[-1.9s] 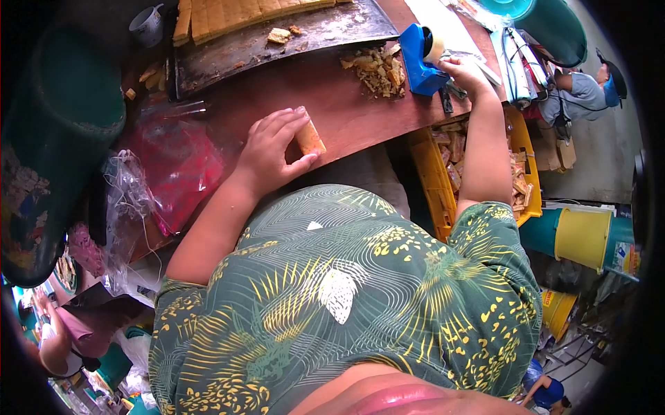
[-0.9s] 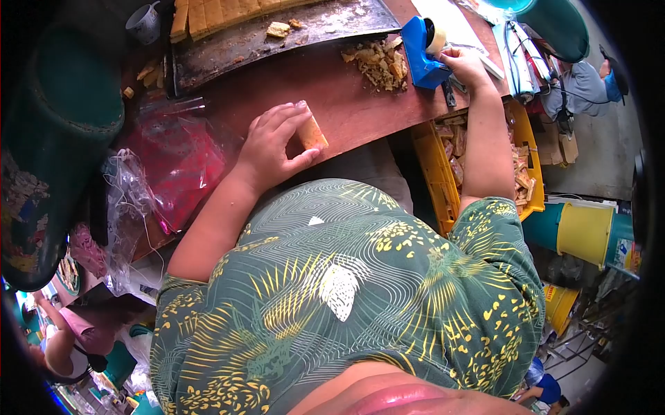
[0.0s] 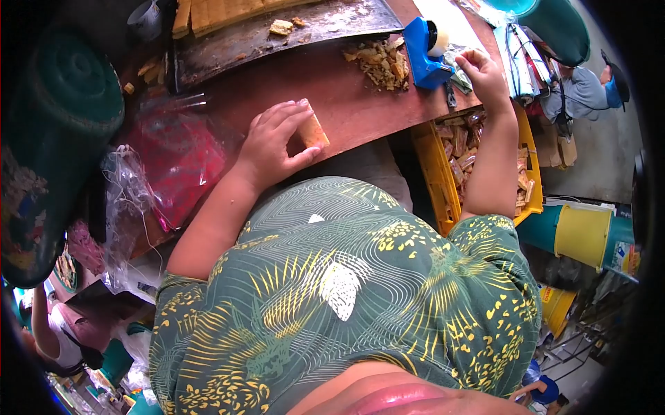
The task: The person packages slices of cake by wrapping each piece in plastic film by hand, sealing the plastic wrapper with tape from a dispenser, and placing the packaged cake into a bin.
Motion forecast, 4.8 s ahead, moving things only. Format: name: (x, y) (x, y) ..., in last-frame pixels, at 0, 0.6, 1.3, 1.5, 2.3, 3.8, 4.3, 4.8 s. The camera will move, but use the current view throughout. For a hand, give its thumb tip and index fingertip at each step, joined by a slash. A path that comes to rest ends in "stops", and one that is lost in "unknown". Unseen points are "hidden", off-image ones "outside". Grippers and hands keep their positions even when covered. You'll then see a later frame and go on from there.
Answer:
wrapped cake slice: (313, 129) (312, 128) (315, 128) (316, 127) (318, 127) (314, 127) (324, 134) outside
left hand: (315, 148)/(308, 111) (314, 148)/(309, 110) (313, 147)/(308, 110) (313, 146)/(308, 108) (291, 138)/(302, 105) (307, 145)/(292, 104) (305, 140)/(299, 122) (295, 130)/(295, 121)
right hand: (455, 57)/(454, 59) (440, 94)/(437, 90) (442, 84)/(447, 90) (442, 89)/(452, 94) (331, 102)/(336, 91) (299, 128)/(317, 122) (321, 146)/(306, 113) outside

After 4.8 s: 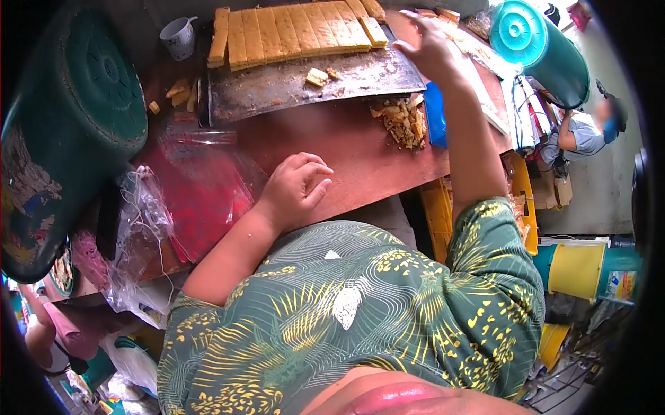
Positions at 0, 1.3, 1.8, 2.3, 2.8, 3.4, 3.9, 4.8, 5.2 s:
yellow cake slice: (374, 32) (376, 34) (385, 31) (424, 102) (393, 142) (385, 146) (383, 149) (315, 180) (315, 180)
clear plastic wrapper with red print: hidden hidden hidden (186, 184) (202, 182) (191, 186) (322, 202) (318, 187) (320, 179)
left hand: (325, 183)/(326, 174) (329, 187)/(329, 180) (327, 181)/(328, 174) (276, 169)/(274, 158) (198, 186)/(187, 186) (169, 159)/(179, 161) (323, 212)/(325, 181) (294, 201)/(275, 162) (296, 118)/(291, 110)
right hand: (397, 41)/(405, 11) (381, 32)/(390, 22) (386, 38)/(395, 25) (435, 109)/(418, 94) (392, 150)/(392, 121) (382, 155)/(388, 123) (377, 162)/(392, 124) (355, 189)/(358, 156) (368, 133)/(388, 94)

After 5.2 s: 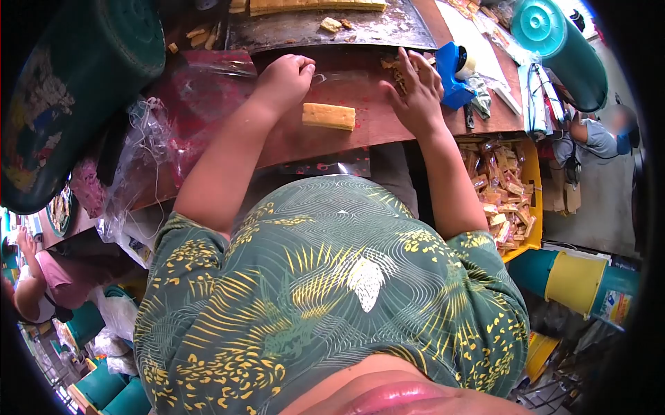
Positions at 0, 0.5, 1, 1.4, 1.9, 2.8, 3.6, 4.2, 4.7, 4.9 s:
yellow cake slice: (328, 116) (328, 116) (328, 116) (335, 112) (335, 112) (343, 115) (350, 111) (368, 110) (363, 115) (361, 115)
clear plastic wrapper with red print: (332, 122) (327, 118) (328, 107) (334, 107) (336, 110) (342, 115) (349, 109) (372, 107) (367, 113) (365, 112)
left hand: (313, 67)/(308, 62) (310, 81)/(299, 80) (312, 98)/(332, 71) (330, 106)/(346, 67) (323, 113)/(331, 77) (305, 116)/(299, 112) (321, 117)/(319, 111) (358, 117)/(359, 87) (361, 133)/(358, 96) (359, 134)/(357, 96)
right hand: (381, 85)/(401, 50) (380, 153)/(377, 125) (353, 109)/(359, 104) (353, 112)/(348, 78) (354, 112)/(357, 104) (372, 116)/(377, 108) (381, 120)/(378, 111) (376, 140)/(370, 133) (484, 80)/(477, 89) (478, 72)/(479, 81)

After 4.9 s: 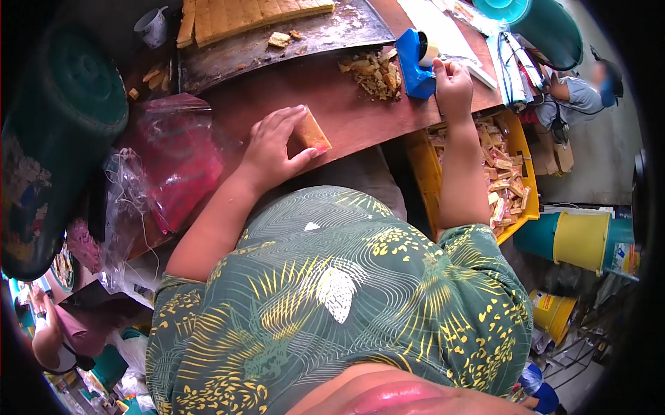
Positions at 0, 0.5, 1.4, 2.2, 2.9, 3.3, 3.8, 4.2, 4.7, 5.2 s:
yellow cake slice: (312, 131) (309, 133) (312, 139) (314, 147) (326, 120) hidden hidden hidden hidden hidden
yellow cake slice: hidden hidden hidden hidden outside outside (336, 3) outside (369, 36) (362, 33)
clear plastic wrapper with red print: (312, 131) (309, 133) (314, 140) (314, 148) (326, 120) hidden hidden hidden hidden hidden
left hand: (313, 152)/(303, 111) (307, 153)/(300, 113) (302, 149)/(295, 127) (308, 160)/(299, 136) (314, 132)/(302, 104) (292, 105)/(284, 82) (303, 121)/(299, 98) (306, 127)/(304, 108) (310, 132)/(309, 115) (313, 135)/(312, 119)
right hand: (433, 60)/(436, 69) (335, 152)/(338, 146) (428, 65)/(426, 74) (376, 90)/(371, 99) (344, 146)/(350, 129) (349, 1)/outside (348, 17)/outside (374, 16)/outside (372, 46)/(377, 24) (363, 52)/(357, 30)

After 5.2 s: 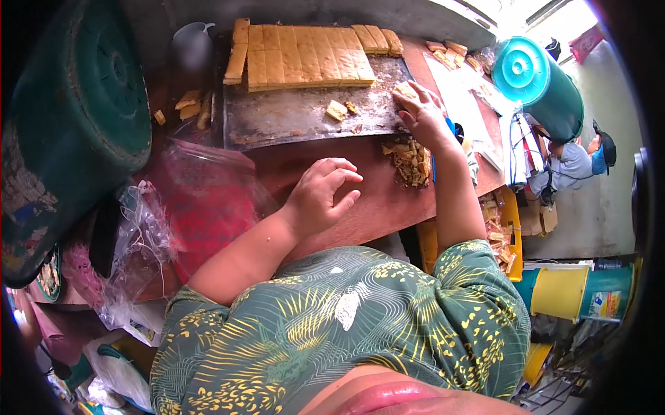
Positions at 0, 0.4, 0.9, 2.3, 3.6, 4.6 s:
yellow cake slice: (406, 95) (411, 104) (416, 151) (411, 161) (409, 166) (324, 190)
clear plastic wrapper with red print: hidden (219, 215) (219, 215) (227, 207) (221, 207) (315, 215)
left hand: (353, 194)/(355, 180) (355, 199)/(356, 188) (216, 186)/(220, 176) (234, 213)/(236, 193) (211, 205)/(212, 208) (308, 221)/(289, 185)
right hand: (403, 113)/(400, 90) (411, 117)/(420, 94) (424, 166)/(429, 143) (419, 173)/(411, 158) (417, 177)/(408, 161) (336, 200)/(334, 175)

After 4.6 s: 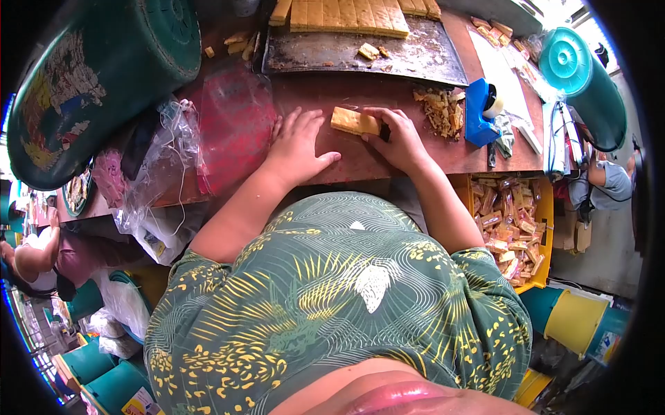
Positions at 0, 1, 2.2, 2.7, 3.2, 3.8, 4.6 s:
yellow cake slice: (355, 122) (379, 103) (369, 108) (370, 134) (368, 114) (358, 132) (363, 135)
clear plastic wrapper with red print: (341, 140) (345, 153) (345, 153) (345, 153) (350, 141) (355, 140) (365, 127)
left hand: (335, 155)/(319, 116) (359, 128)/(358, 120) (359, 134)/(355, 123) (400, 83)/(409, 77) (325, 157)/(321, 115) (329, 148)/(320, 113) (363, 126)/(374, 99)
right hand: (367, 136)/(367, 109) (396, 115)/(373, 104) (376, 125)/(361, 109) (384, 122)/(369, 111) (377, 133)/(379, 107) (377, 152)/(376, 121) (378, 132)/(380, 118)

